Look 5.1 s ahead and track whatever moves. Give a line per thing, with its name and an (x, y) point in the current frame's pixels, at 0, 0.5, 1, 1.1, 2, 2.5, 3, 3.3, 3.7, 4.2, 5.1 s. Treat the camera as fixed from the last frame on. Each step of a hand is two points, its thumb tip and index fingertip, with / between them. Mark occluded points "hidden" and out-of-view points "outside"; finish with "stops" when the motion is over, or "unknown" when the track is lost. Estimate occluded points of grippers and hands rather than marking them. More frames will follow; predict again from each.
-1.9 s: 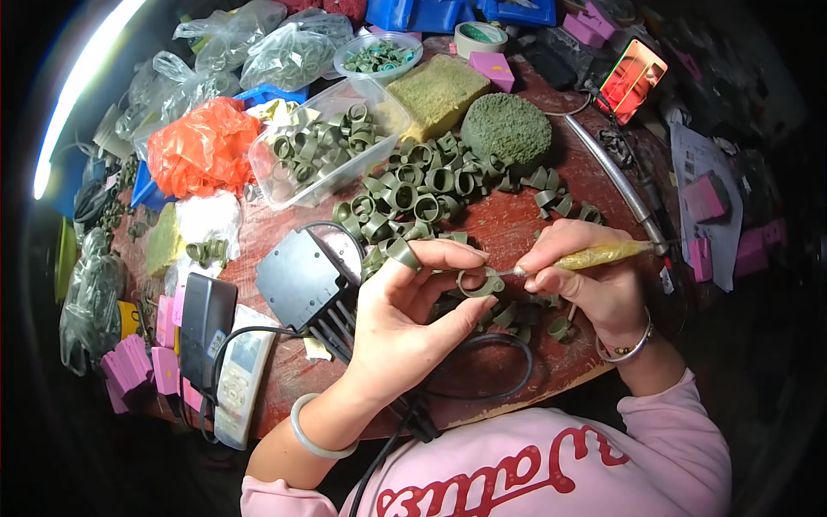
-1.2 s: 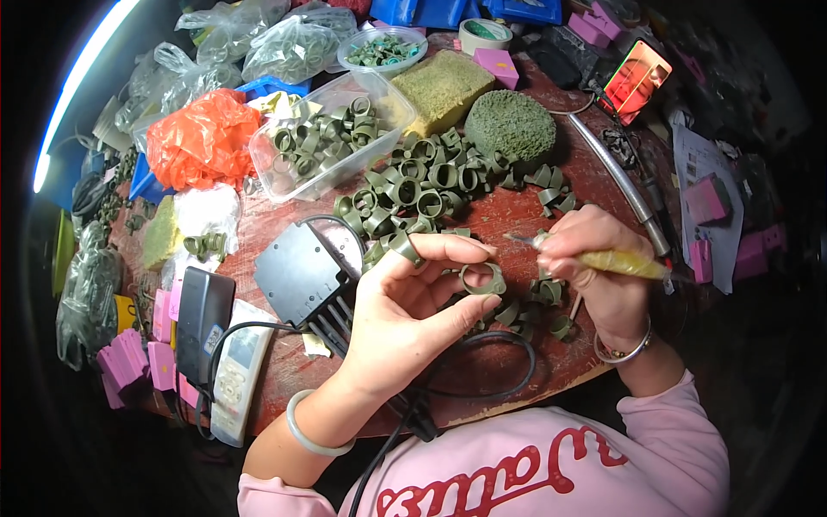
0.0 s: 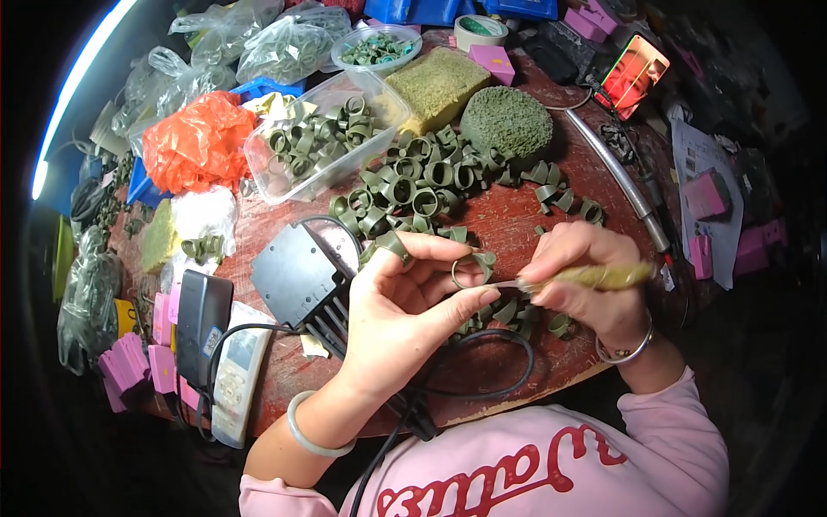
yellow-wrapped double-ended carving tool: (594, 277) (600, 200) (580, 234) (579, 242) (552, 264) (575, 266) (591, 268) (586, 279) (584, 295) (564, 282) (556, 277)
olive green wax ring: (473, 269) (482, 283) (438, 284) (437, 280) (442, 289) (428, 293) (423, 292) (422, 295) (422, 298) hidden hidden
olive green wax ring: (553, 198) (553, 198) (518, 241) (520, 261) (503, 282) (492, 271) (476, 254) (458, 243) (461, 251) (494, 291) (494, 267)
left hand: (480, 295)/(458, 250) (487, 292)/(492, 268) (478, 285)/(476, 263) (479, 286)/(469, 249) (501, 313)/(493, 267) (490, 297)/(475, 251) (474, 280)/(461, 251) (460, 265)/(459, 248) (476, 294)/(471, 269) (490, 308)/(480, 307) (482, 295)/(490, 244)
right hand: (533, 302)/(529, 277) (568, 168)/(564, 159) (531, 241)/(539, 220) (522, 255)/(530, 231) (506, 276)/(502, 246) (520, 274)/(531, 243) (562, 281)/(529, 239) (594, 270)/(522, 263) (559, 304)/(528, 279) (521, 288)/(485, 257) (510, 286)/(521, 248)

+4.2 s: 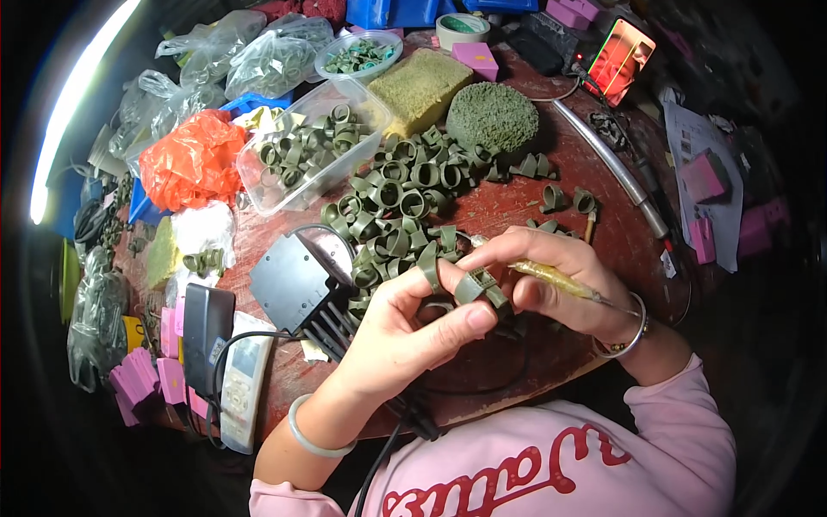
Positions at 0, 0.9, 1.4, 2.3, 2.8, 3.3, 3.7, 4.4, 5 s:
yellow-wrapped double-ended carving tool: (553, 277) (545, 272) (553, 279) (584, 317) (580, 325) hidden hidden (592, 327) (593, 319)
olive green wax ring: (479, 290) (478, 265) (471, 282) (468, 278) (469, 279) (470, 279) stops
left hand: (478, 307)/(470, 306) (469, 294)/(477, 242) (444, 270)/(467, 250) (441, 268)/(454, 248) (444, 269)/(455, 246) (444, 270)/(457, 246) (445, 272)/(458, 248) stops
right hand: (507, 285)/(473, 255) (500, 283)/(506, 244) (503, 293)/(507, 251) (510, 332)/(512, 296) (501, 336)/(507, 297) unknown

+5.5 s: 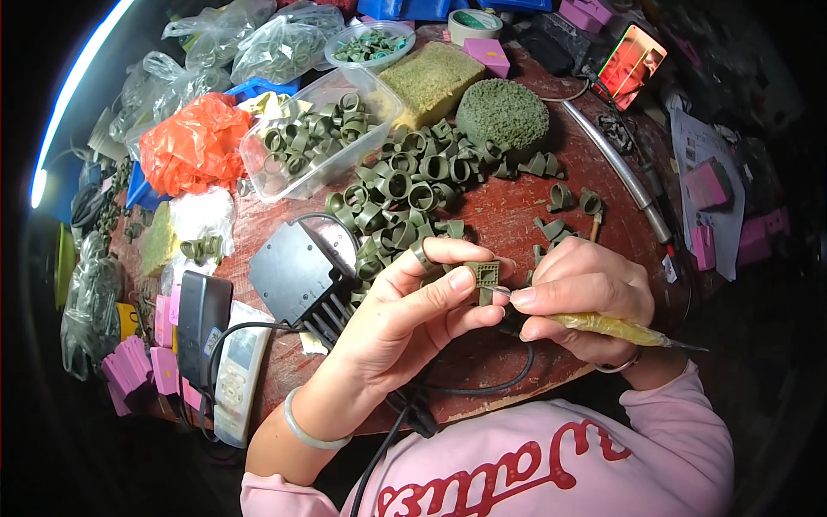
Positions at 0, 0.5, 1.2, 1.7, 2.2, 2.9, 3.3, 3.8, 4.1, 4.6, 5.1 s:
yellow-wrapped double-ended carving tool: (602, 324) (597, 324) (615, 317) (612, 322) (611, 323) (607, 328) (621, 337) (615, 323) (613, 318) (602, 292) (599, 311)
left hand: (461, 275)/(474, 246) (462, 274)/(475, 251) (461, 274)/(484, 253) (460, 275)/(483, 254) (460, 274)/(483, 254) (463, 277)/(483, 257) (464, 280)/(490, 260) (459, 272)/(478, 247) stops
right hand: (521, 341)/(528, 304) (517, 337)/(518, 298) (534, 333)/(545, 297) (525, 335)/(533, 301) (523, 336)/(533, 302) (521, 337)/(532, 307) (533, 361)/(549, 320) (535, 316)/(544, 309) (548, 314)/(549, 309) (561, 289)/(554, 273) (529, 323)/(532, 288)

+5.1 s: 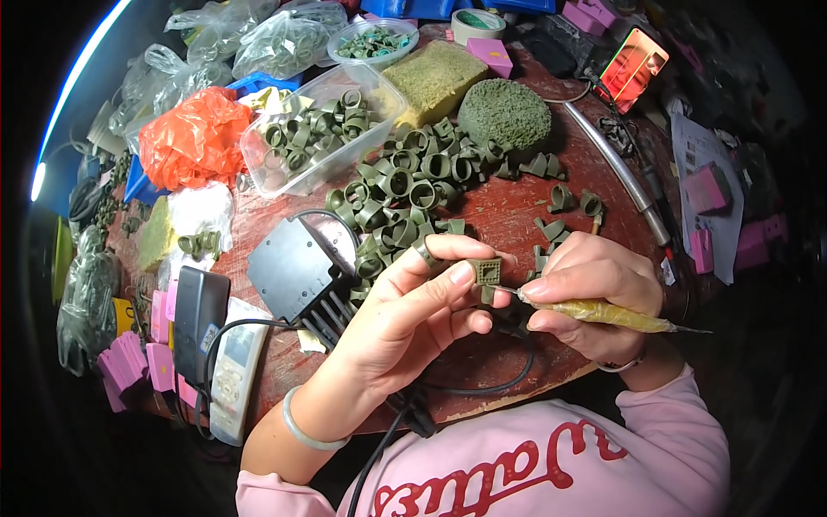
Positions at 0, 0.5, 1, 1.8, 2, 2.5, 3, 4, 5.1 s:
yellow-wrapped double-ended carving tool: (600, 311) (593, 321) (600, 317) (578, 340) (595, 306) (614, 277) (551, 297) (588, 228) (568, 270)
olive green wax ring: (487, 275) (488, 278) (486, 274) (488, 273) (491, 279) (478, 265) (484, 281) (452, 288) (431, 284)
left hand: (462, 269)/(476, 248) (462, 272)/(475, 251) (458, 268)/(481, 245) (457, 269)/(478, 247) (461, 272)/(483, 252) (477, 291)/(469, 236) (483, 306)/(481, 248) (436, 261)/(468, 249) (486, 291)/(471, 242)
right hand: (530, 323)/(533, 288) (518, 327)/(524, 293) (528, 319)/(539, 286) (510, 340)/(523, 309) (526, 314)/(541, 275) (560, 273)/(552, 240) (504, 306)/(499, 282) (558, 208)/(567, 200) (511, 267)/(520, 241)

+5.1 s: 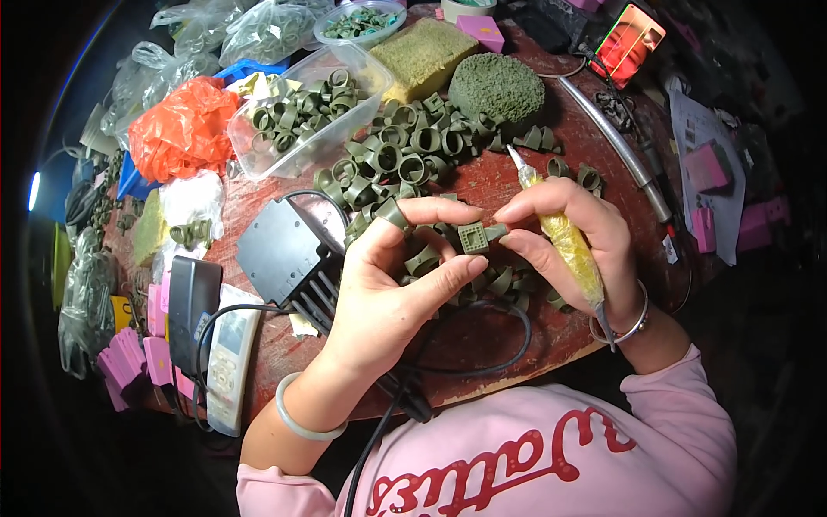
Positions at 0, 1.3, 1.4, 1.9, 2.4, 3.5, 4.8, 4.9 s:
yellow-wrapped double-ended carving tool: (566, 243) (588, 266) (586, 287) (600, 240) (587, 254) (600, 289) (571, 221) (594, 209)
olive green wax ring: (478, 237) (484, 245) (478, 240) (468, 228) (455, 226) (455, 230) (444, 224) (438, 234)
left hand: (480, 266)/(463, 216) (483, 276)/(468, 222) (480, 271)/(463, 214) (465, 260)/(457, 205) (419, 213)/(455, 218) (454, 265)/(444, 200) (405, 206)/(452, 209) (430, 222)/(446, 198)
right hand: (506, 241)/(514, 213) (583, 308)/(515, 224) (538, 322)/(520, 241) (556, 227)/(546, 199) (531, 265)/(536, 220) (525, 299)/(536, 256) (527, 202)/(520, 189) (529, 202)/(521, 183)

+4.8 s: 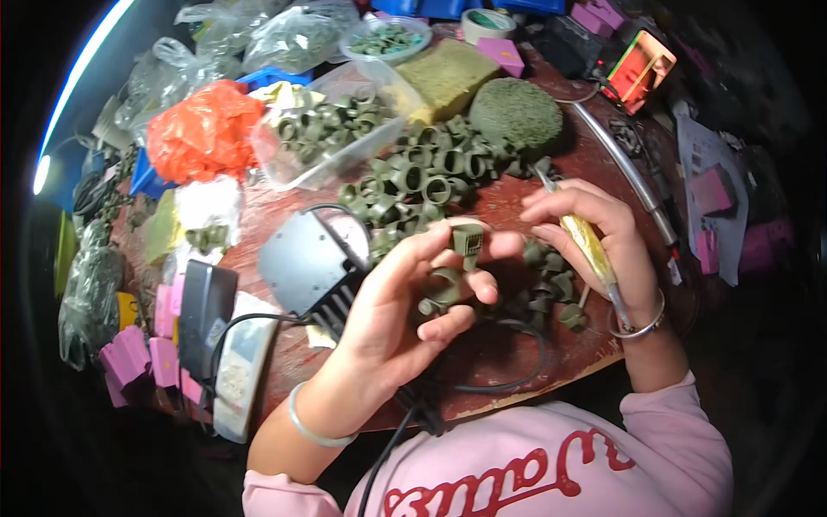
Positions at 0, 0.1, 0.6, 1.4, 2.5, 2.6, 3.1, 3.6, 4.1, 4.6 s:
yellow-wrapped double-ended carving tool: (584, 243) (607, 233) (633, 269) (603, 277) (579, 305) (581, 305) (577, 304) (579, 312) (569, 322) (672, 196)
olive green wax ring: (468, 243) (463, 252) (468, 268) hidden hidden hidden hidden hidden hidden hidden
olive green wax ring: hidden (542, 233) (500, 263) (484, 248) (507, 278) (506, 278) (505, 279) (509, 279) (509, 283) (482, 287)
left hand: (431, 224)/(475, 229) (458, 241)/(470, 219) (507, 296)/(496, 247) (490, 267)/(491, 222) (482, 257)/(513, 259) (481, 257)/(513, 260) (481, 262)/(515, 266) (483, 263)/(515, 261) (488, 260)/(517, 248) (451, 270)/(496, 266)
right hand: (543, 225)/(538, 212) (548, 225)/(541, 207) (582, 261)/(550, 215) (534, 258)/(540, 235) (528, 296)/(536, 281) (529, 296)/(535, 282) (526, 295)/(534, 280) (528, 302)/(534, 290) (524, 301)/(530, 287) (641, 162)/(650, 158)

